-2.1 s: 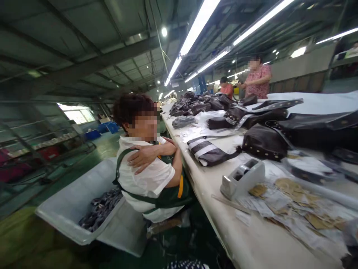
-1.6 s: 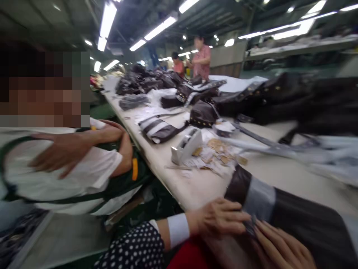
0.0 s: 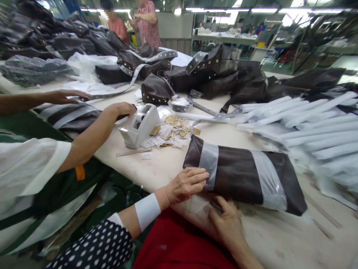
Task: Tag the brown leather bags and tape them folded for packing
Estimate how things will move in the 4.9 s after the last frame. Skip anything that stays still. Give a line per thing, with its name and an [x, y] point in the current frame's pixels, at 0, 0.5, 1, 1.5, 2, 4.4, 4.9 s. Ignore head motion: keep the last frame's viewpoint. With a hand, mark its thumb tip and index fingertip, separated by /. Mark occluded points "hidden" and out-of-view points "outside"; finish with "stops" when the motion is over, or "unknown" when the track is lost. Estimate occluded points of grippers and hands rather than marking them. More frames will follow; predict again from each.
brown leather bag with wrapped studded strap: [244, 174] [245, 176] [243, 174] [243, 173] [245, 174] hidden [233, 174]
left hand: [203, 186]/[205, 186] [202, 187]/[206, 186] [200, 193]/[206, 186] [204, 185]/[206, 185] [201, 180]/[203, 173] unknown
right hand: [215, 205]/[210, 196] [214, 206]/[201, 202] [214, 189]/[207, 190] [213, 184]/[210, 186] [211, 179]/[214, 188] outside outside

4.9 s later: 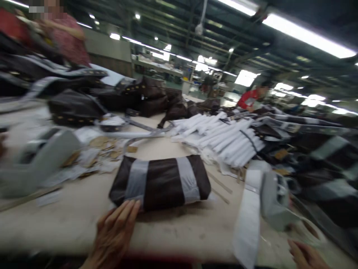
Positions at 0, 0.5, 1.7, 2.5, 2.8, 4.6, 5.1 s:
brown leather bag with wrapped studded strap: [161, 182] [163, 182] [155, 170] [157, 177] [161, 179] [165, 191] [174, 176]
left hand: [128, 221]/[141, 206] [130, 223]/[141, 203] [131, 222]/[143, 204] [131, 221]/[142, 204] [127, 223]/[138, 208] [148, 177]/[149, 167] [157, 139]/[154, 136]

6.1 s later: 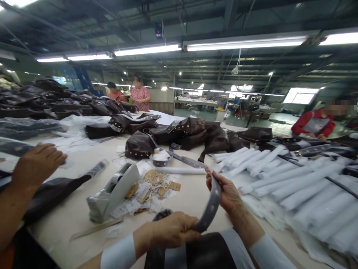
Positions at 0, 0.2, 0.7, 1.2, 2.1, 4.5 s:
brown leather bag with wrapped studded strap: [204, 252] [196, 261] outside outside outside outside
left hand: [201, 242]/[201, 239] [197, 187]/[203, 192] [223, 204]/[227, 190] [206, 207]/[227, 187] [257, 205]/[275, 179] [236, 218]/[230, 210]
right hand: [209, 172]/[208, 170] [204, 196]/[204, 190] [266, 223]/[262, 204] [293, 204]/[284, 202] [303, 204]/[303, 194] [249, 224]/[241, 202]

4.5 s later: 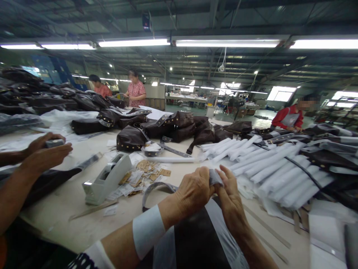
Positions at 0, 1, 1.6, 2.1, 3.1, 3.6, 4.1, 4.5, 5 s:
brown leather bag with wrapped studded strap: [193, 241] [198, 235] [201, 229] [204, 229] [196, 241] [116, 259] [162, 232] [165, 221] [189, 215]
left hand: [210, 183]/[207, 178] [213, 180]/[215, 177] [213, 176]/[217, 177] [214, 178]/[216, 176] [213, 186]/[215, 185] unknown
right hand: [216, 182]/[213, 170] [223, 180]/[215, 171] [223, 177]/[217, 177] [221, 180]/[222, 181] [211, 186]/[214, 179] [155, 213]/[145, 206] [217, 194]/[214, 187] [217, 195]/[212, 190] [211, 186]/[207, 183]

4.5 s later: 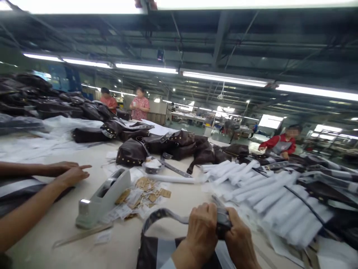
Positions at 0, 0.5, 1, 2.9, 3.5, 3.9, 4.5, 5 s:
brown leather bag with wrapped studded strap: [168, 254] [194, 247] [201, 255] [208, 260] [206, 268] [205, 263] [205, 258] [202, 254]
left hand: [208, 217]/[213, 214] [205, 214]/[205, 208] [200, 211]/[201, 208] [192, 207]/[192, 205] unknown
right hand: [224, 224]/[219, 218] [217, 214]/[212, 209] [211, 212]/[207, 210] [212, 202]/[213, 207] [214, 206]/[216, 211] [208, 205]/[210, 212] [208, 208]/[208, 215] [210, 214]/[207, 219]

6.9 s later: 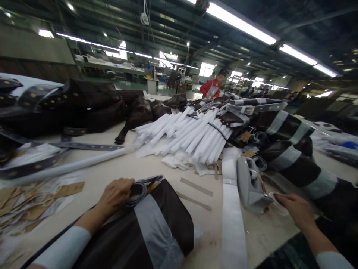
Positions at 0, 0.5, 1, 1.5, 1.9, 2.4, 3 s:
brown leather bag with wrapped studded strap: [137, 232] [144, 210] [137, 217] [137, 237] [136, 243] [123, 251] [134, 248]
strip of clear tape: [196, 186] [196, 186] [199, 180] [175, 170] [140, 194] [134, 198] [128, 203]

